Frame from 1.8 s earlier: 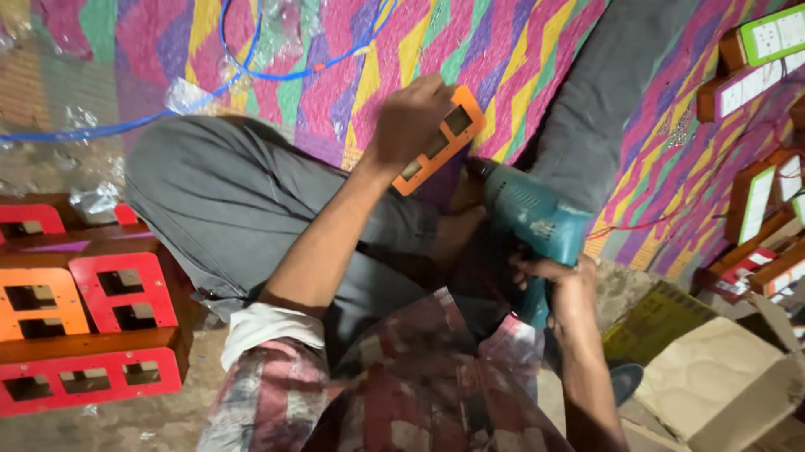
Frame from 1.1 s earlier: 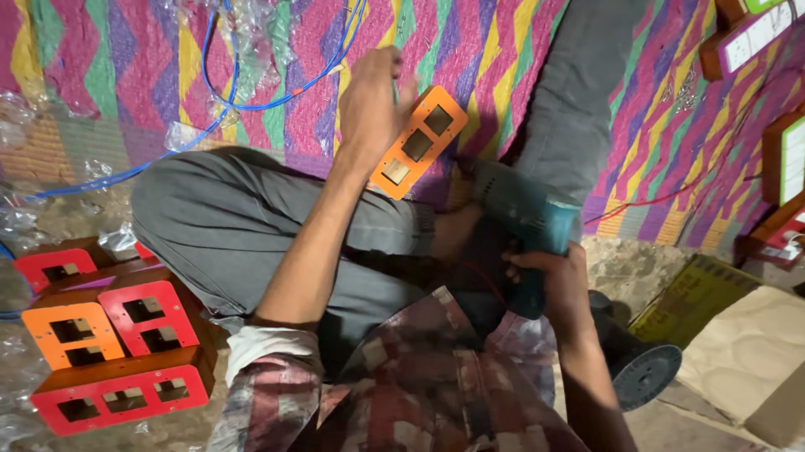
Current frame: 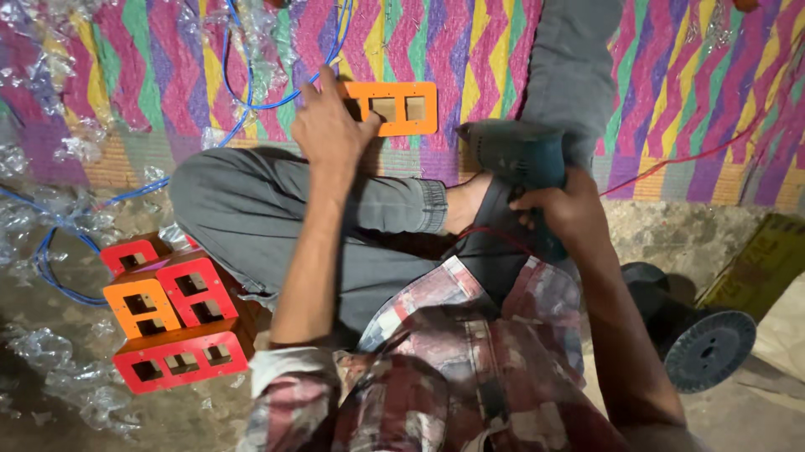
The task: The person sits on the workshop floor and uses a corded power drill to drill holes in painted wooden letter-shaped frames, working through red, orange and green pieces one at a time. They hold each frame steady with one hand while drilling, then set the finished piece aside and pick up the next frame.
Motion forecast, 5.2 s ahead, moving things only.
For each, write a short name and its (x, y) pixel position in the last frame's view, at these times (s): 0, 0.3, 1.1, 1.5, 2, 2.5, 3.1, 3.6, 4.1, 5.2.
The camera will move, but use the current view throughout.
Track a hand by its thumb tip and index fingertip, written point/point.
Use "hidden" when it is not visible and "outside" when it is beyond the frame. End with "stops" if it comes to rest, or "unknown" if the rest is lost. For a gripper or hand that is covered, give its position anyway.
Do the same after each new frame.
teal corded power drill: (522, 161) (531, 160) (545, 180) (545, 173) (539, 164) (549, 148) (577, 125) (561, 128) (556, 132) (546, 119)
orange three-window frame: (381, 109) (403, 134) (423, 137) (422, 134) (422, 133) (426, 132) (428, 130) (420, 134) (412, 135) (432, 143)
left hand: (374, 119)/(322, 68) (412, 156)/(371, 115) (435, 166)/(417, 99) (436, 166)/(419, 97) (427, 162)/(417, 100) (427, 152)/(423, 99) (433, 158)/(424, 97) (466, 133)/(466, 125) (447, 106)/(418, 72) (444, 166)/(434, 106)
right hand: (526, 198)/(522, 196) (531, 203)/(527, 196) (557, 241)/(544, 219) (555, 236)/(544, 212) (583, 218)/(583, 195) (592, 196)/(585, 193) (613, 183)/(597, 172) (577, 177)/(564, 172) (572, 182)/(560, 179) (571, 181)/(557, 164)

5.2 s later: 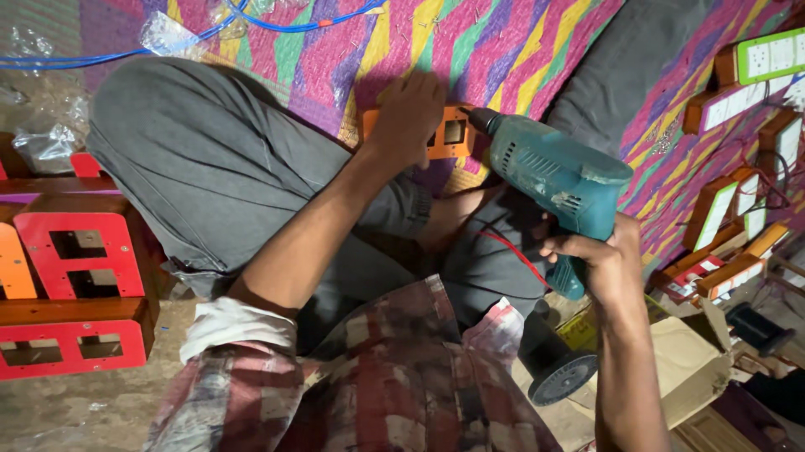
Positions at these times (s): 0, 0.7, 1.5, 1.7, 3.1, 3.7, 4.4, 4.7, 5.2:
teal corded power drill: (560, 176) (568, 155) (568, 154) (580, 151) (565, 173) (565, 169) (568, 145) (574, 148) (576, 158)
left hand: (420, 162)/(436, 97) (422, 159)/(434, 93) (424, 158)/(433, 96) (427, 157)/(438, 95) (451, 138)/(431, 88) (451, 139)/(433, 90) (452, 138)/(437, 93) (454, 128)/(449, 100) (455, 125)/(451, 105)
right hand: (562, 243)/(550, 220) (584, 220)/(578, 205) (589, 222)/(566, 203) (595, 220)/(574, 200) (582, 244)/(567, 225) (581, 239)/(568, 221) (596, 214)/(585, 212) (600, 215)/(583, 207) (596, 229)/(583, 218)

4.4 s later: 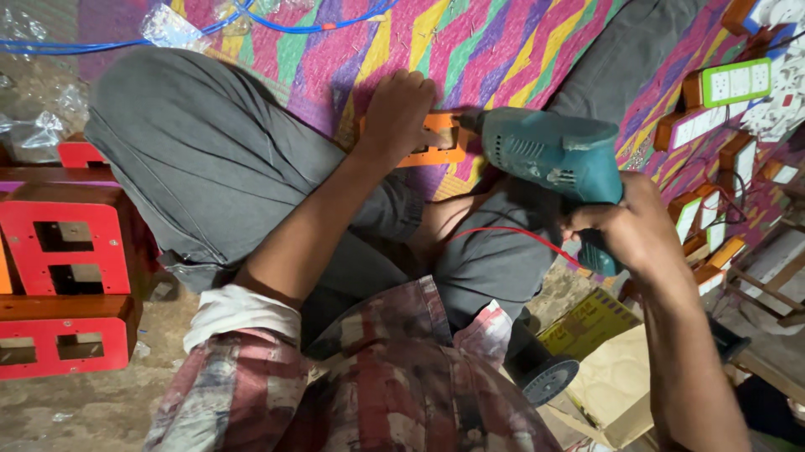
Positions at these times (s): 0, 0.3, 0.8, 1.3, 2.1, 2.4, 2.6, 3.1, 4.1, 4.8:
teal corded power drill: (556, 154) (562, 157) (564, 167) (563, 161) (556, 149) (556, 149) (556, 150) (556, 149) (541, 184) (539, 199)
orange three-window frame: (414, 139) (414, 141) (415, 141) (414, 141) (400, 118) (406, 114) (405, 118) (408, 112) (398, 121) (406, 127)
left hand: (442, 146)/(429, 102) (444, 137)/(441, 108) (446, 133)/(442, 114) (407, 129)/(413, 109) (400, 145)/(401, 141) (394, 134)/(397, 124) (391, 129)/(384, 94) (400, 113)/(381, 82) (418, 112)/(407, 120) (420, 117)/(415, 127)
right hand: (582, 221)/(572, 219) (586, 221)/(570, 214) (582, 234)/(569, 224) (564, 210)/(554, 202) (556, 191)/(548, 183) (553, 190)/(548, 181) (550, 189)/(546, 183) (550, 192)/(549, 189) (533, 221)/(529, 218) (541, 258)/(525, 229)

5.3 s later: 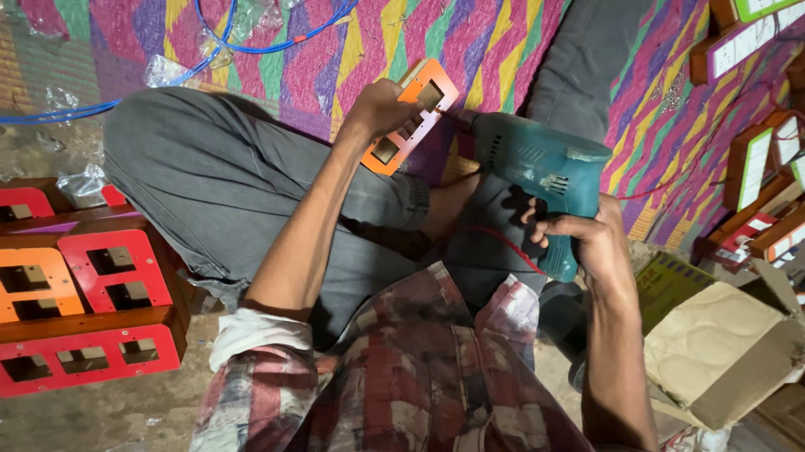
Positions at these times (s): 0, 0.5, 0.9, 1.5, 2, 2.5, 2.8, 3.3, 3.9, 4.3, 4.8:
teal corded power drill: (543, 163) (544, 162) (531, 164) (543, 138) (553, 140) (560, 135) (561, 144) (578, 190) (539, 209) (537, 206) (534, 202)
orange three-window frame: (409, 119) (410, 119) (410, 117) (412, 118) (416, 119) (419, 122) (422, 124) (425, 121) (445, 95) stops
plain wooden base tray: (407, 83) (406, 82) (407, 82) (401, 100) (404, 104) (403, 105) (408, 109) (413, 100) (421, 89) stops
left hand: (421, 105)/(418, 116) (422, 104)/(418, 116) (425, 104)/(418, 117) (425, 107)/(426, 119) (431, 115)/(437, 114) (428, 119)/(435, 123) (431, 119)/(437, 126) (441, 102)/(440, 113) (446, 75)/(456, 74) stops
right hand: (555, 225)/(537, 201) (554, 224)/(538, 199) (556, 229)/(546, 210) (570, 202)/(562, 192) (578, 197)/(561, 186) (589, 194)/(565, 178) (589, 206)/(573, 195) (579, 253)/(562, 221) (545, 268)/(530, 243) (543, 264)/(528, 238) (546, 264)/(531, 247)

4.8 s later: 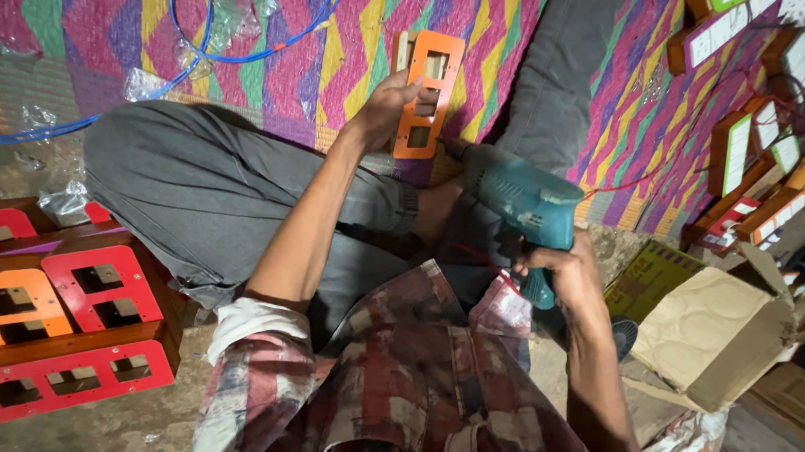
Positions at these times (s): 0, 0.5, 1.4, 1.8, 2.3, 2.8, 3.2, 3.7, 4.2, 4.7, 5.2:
teal corded power drill: (522, 198) (554, 197) (475, 146) (467, 146) (491, 144) (484, 149) (473, 145) (447, 154) (454, 147) (460, 141) (517, 141)
orange three-window frame: (428, 97) (430, 78) (322, 37) (315, 35) (350, 66) (390, 76) (367, 70) outside hidden hidden hidden
plain wooden base tray: (404, 88) (415, 98) (415, 98) (415, 98) (415, 98) (419, 114) (400, 84) hidden hidden hidden hidden
left hand: (425, 78)/(441, 80) (425, 57)/(437, 54) (336, 77)/(315, 39) (336, 71)/(305, 31) (357, 56)/(354, 48) (404, 72)/(360, 37) (393, 96)/(337, 47) (636, 39)/outside unknown
right hand: (536, 259)/(521, 243) (556, 259)/(539, 230) (466, 189)/(466, 195) (458, 187)/(458, 193) (478, 185)/(475, 178) (468, 190)/(466, 181) (459, 190)/(454, 191) (433, 195)/(440, 193) (461, 155)/(461, 151) (446, 173)/(440, 179) (512, 174)/(492, 170)

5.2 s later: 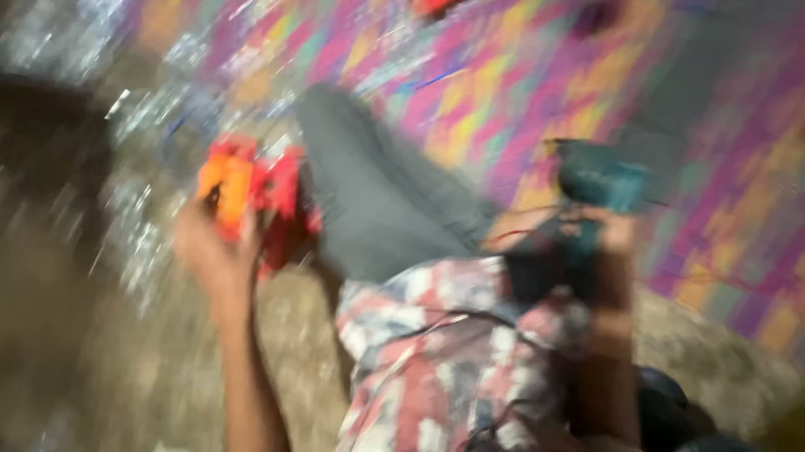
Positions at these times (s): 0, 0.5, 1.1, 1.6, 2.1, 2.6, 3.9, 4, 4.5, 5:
teal corded power drill: (601, 186) (629, 164) (595, 189) (596, 223) (592, 218) (604, 213) (602, 204) (601, 205) (623, 185) (636, 177)
red three-window frame: (262, 245) (238, 239) (219, 181) (498, 135) (505, 145) stops
left hand: (250, 208)/(212, 197) (277, 207)/(192, 230) (265, 224)/(197, 186) (500, 171)/(519, 105) (501, 183)/(505, 131) (504, 183)/(507, 127) (504, 181)/(504, 130) (503, 180)/(503, 131) (504, 182)/(508, 134) (506, 181)/(510, 132)
right hand: (593, 214)/(575, 212) (619, 187)/(609, 185) (582, 218)/(575, 215) (574, 255)/(574, 242) (580, 262)/(581, 246) (591, 266)/(589, 253) (589, 259)/(585, 243) (588, 258)/(585, 243) (630, 236)/(623, 229) (644, 228)/(629, 221)

